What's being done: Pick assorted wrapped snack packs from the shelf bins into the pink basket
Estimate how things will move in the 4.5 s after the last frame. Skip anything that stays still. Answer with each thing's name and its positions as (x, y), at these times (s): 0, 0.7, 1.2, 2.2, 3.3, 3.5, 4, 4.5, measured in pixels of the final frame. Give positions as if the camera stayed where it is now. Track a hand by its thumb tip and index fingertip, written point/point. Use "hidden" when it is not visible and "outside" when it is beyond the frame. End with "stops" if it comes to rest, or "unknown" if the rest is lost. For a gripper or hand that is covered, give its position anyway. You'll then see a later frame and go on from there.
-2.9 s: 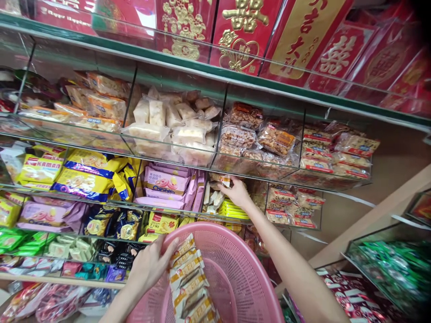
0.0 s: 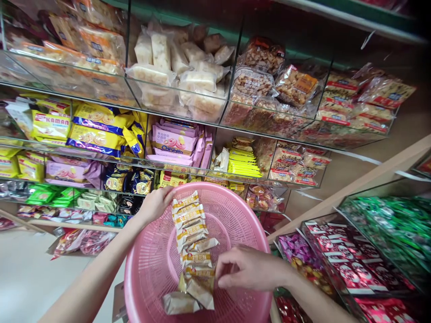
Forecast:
pink plastic basket: (199, 262) (200, 259) (203, 255) (203, 249) (205, 245) stops
golden-brown wrapped snack bar: hidden hidden (197, 286) (199, 277) (194, 273) (194, 273) (212, 239) (214, 223)
white-and-orange snack pack: (202, 245) (206, 247) (208, 245) (209, 239) (202, 237) (201, 236) hidden hidden
white-and-orange snack pack: (180, 303) (175, 301) (176, 295) (180, 285) (184, 280) (184, 280) (188, 274) (189, 270)
right hand: (220, 290)/(216, 286) (204, 314)/(199, 297) (200, 209)/(195, 209) (219, 245)/(216, 233) (207, 277)/(203, 275) (209, 279)/(203, 274) (220, 240)/(214, 242) (222, 224)/(211, 227)

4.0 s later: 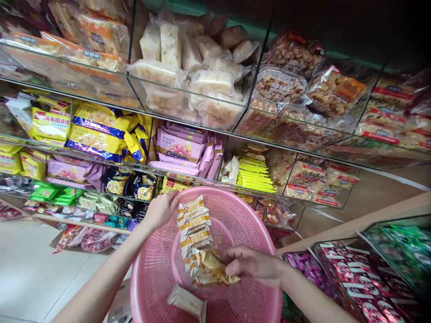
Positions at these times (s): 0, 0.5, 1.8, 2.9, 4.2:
golden-brown wrapped snack bar: (217, 267) (221, 248) hidden hidden hidden
white-and-orange snack pack: (187, 302) (188, 297) (190, 292) (189, 297) (219, 248)
right hand: (226, 271)/(219, 270) (231, 252)/(216, 252) (267, 161)/(268, 147) outside/(207, 302) (231, 243)/(225, 255)

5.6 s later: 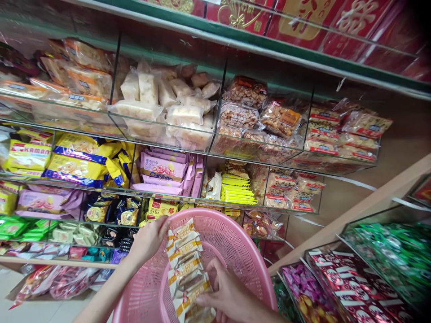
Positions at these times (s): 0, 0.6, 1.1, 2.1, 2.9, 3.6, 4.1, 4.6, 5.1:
pink plastic basket: (195, 283) (195, 287) (197, 283) (195, 276) (196, 284) (193, 293) stops
white-and-orange snack pack: (194, 293) (188, 293) (189, 295) (186, 291) (190, 293) (186, 300) stops
white-and-orange snack pack: hidden (216, 185) (216, 185) (219, 181) (196, 235) (182, 230) (181, 225) stops
white-and-orange snack pack: hidden hidden hidden (220, 190) (211, 238) (200, 240) (210, 245) (210, 247) (198, 253)
left hand: (169, 221)/(169, 221) (168, 223)/(168, 224) (168, 225)/(169, 226) (166, 221)/(166, 222) (177, 224)/(179, 221) (178, 241)/(180, 232) (176, 236)/(179, 233) stops
right hand: (200, 303)/(207, 277) (197, 306)/(201, 271) (212, 179)/(219, 172) (220, 182)/(221, 175) (203, 241)/(204, 225) (200, 242)/(206, 219) (213, 239)/(213, 232) (214, 240)/(210, 232) (209, 245)/(209, 242)

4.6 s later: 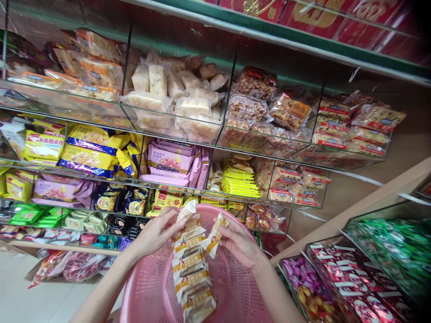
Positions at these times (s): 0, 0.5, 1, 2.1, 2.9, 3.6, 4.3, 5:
pink plastic basket: (200, 278) (200, 277) (200, 277) (202, 275) (204, 274) (204, 272) (204, 264) (204, 256)
white-and-orange snack pack: (186, 214) (188, 212) (187, 209) (190, 213) (194, 221) (190, 222) (192, 221) (190, 219)
white-and-orange snack pack: (215, 235) (204, 240) (193, 266) (192, 260) (193, 260) hidden hidden hidden
left hand: (183, 223)/(184, 223) (185, 222)/(185, 223) (184, 220)/(186, 221) (184, 225)/(189, 214) (188, 235)/(187, 208) (181, 212)/(188, 207) stops
right hand: (219, 228)/(215, 221) (214, 233)/(214, 231) (203, 267)/(205, 256) (186, 218)/(189, 202) (203, 218)/(208, 195) (193, 256)/(190, 245) (188, 269)/(186, 249) unknown

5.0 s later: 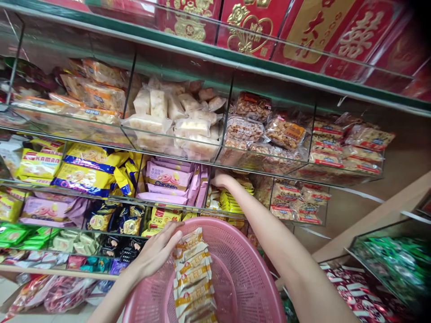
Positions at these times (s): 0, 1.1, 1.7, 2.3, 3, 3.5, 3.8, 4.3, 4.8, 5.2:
pink plastic basket: (203, 285) (203, 275) (201, 273) (202, 275) (200, 290) (198, 298) (198, 299) (200, 302) stops
small bunch of white-and-orange snack packs: hidden hidden (215, 187) (219, 183) (229, 261) (232, 275) (230, 265) (211, 246) (209, 241) (212, 246)
left hand: (181, 233)/(185, 224) (178, 229)/(180, 220) (177, 226)/(181, 218) (179, 225)/(184, 219) (180, 230)/(184, 229) (179, 232)/(184, 230) (178, 232)/(183, 231) (179, 234)/(184, 232) (177, 236)/(183, 235) (177, 237)/(182, 236)

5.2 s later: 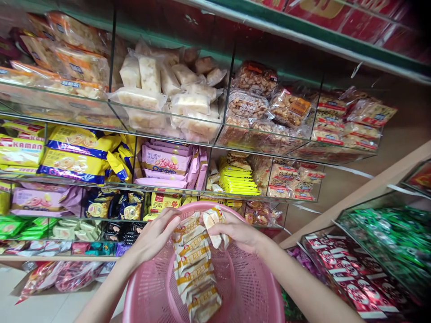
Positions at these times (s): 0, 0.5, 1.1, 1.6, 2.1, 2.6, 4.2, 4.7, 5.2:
pink plastic basket: (204, 275) (204, 275) (205, 273) (205, 273) (205, 271) (205, 265) (202, 245) (204, 244) (208, 248)
small bunch of white-and-orange snack packs: (215, 225) (217, 228) (217, 237) (222, 234) (209, 227) (193, 247) hidden hidden hidden
left hand: (179, 219)/(184, 218) (179, 218)/(185, 216) (181, 215)/(185, 220) (181, 216)/(185, 220) (180, 215)/(184, 217) (180, 214)/(184, 213) (175, 210)/(180, 212) (175, 210)/(180, 210) (180, 209)/(184, 215)
right hand: (208, 233)/(202, 222) (209, 224)/(208, 226) (205, 240)/(210, 237) (210, 235)/(212, 228) (208, 241)/(207, 225) (197, 257)/(190, 244) unknown

